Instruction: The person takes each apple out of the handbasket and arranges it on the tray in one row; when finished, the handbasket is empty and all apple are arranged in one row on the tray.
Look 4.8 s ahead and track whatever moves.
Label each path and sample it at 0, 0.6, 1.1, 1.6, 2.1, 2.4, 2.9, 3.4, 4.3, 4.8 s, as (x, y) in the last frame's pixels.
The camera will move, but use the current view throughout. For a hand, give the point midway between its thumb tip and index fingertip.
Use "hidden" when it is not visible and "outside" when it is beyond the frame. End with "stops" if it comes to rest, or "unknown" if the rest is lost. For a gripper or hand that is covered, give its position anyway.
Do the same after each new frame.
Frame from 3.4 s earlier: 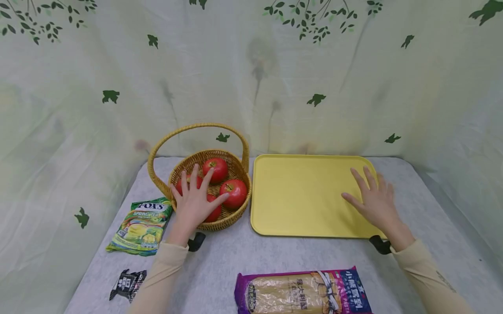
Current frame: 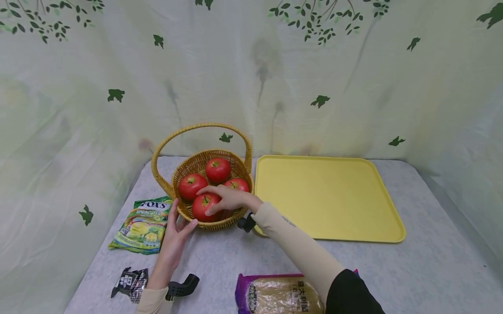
red apple: (207, 208) (230, 187) (267, 178) (274, 185) stops
red apple: (237, 190) (237, 190) (237, 190) (237, 190) (237, 190) (237, 190) (237, 190) (237, 190) (234, 195) (228, 200)
right hand: (194, 204) (221, 181) (260, 171) (265, 180) (263, 182) (268, 177) (261, 171) (231, 180) (218, 193) (213, 199)

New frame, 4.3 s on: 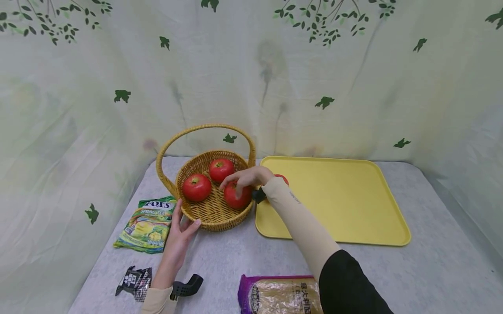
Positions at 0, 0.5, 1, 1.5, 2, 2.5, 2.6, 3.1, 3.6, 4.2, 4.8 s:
red apple: (237, 195) (232, 200) (229, 192) (238, 187) (269, 179) (304, 177) (309, 179) (311, 190) stops
right hand: (222, 194) (217, 199) (215, 189) (226, 183) (258, 175) (293, 171) (298, 173) (299, 183) (297, 184) (301, 174) (255, 180)

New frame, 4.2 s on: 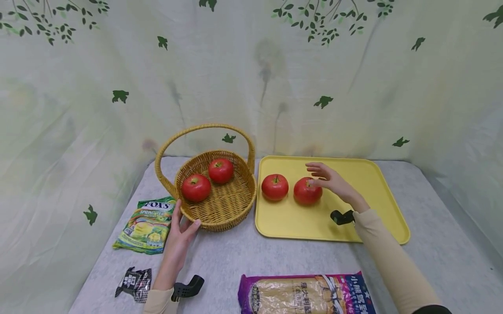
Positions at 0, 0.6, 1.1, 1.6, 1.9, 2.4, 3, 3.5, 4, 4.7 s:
red apple: (221, 171) (221, 171) (221, 171) (221, 171) (220, 170) (219, 172) (218, 172) (217, 172) (218, 169) (246, 180)
right hand: (300, 173) (254, 180) (220, 177) (213, 164) (213, 163) (208, 169) (212, 167) (209, 167) (209, 165) (237, 176)

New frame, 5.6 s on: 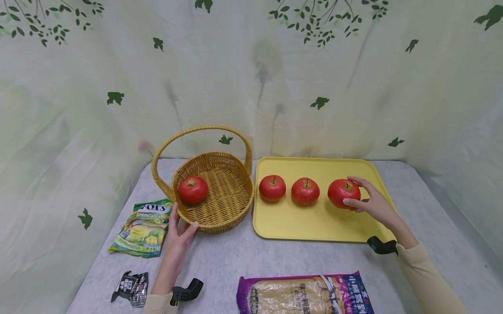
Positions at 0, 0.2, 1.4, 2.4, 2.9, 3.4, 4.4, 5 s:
right hand: (339, 187) (342, 193) (336, 190) (286, 189) (244, 191) (210, 189) (187, 185) (179, 192)

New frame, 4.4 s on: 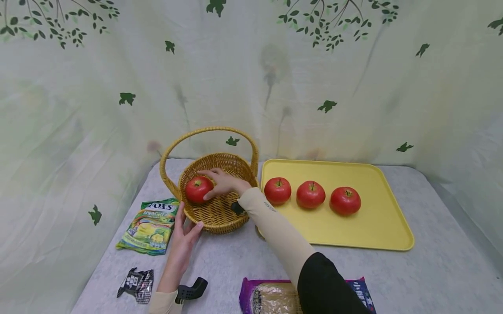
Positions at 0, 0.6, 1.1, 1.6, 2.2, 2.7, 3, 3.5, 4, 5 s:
red apple: (199, 190) (198, 190) (202, 190) (221, 183) (274, 190) (329, 193) (358, 199) (384, 203) (394, 211) (385, 206)
right hand: (194, 185) (186, 191) (189, 188) (209, 182) (261, 189) (317, 191) (346, 195) (373, 199) (382, 207) (374, 199)

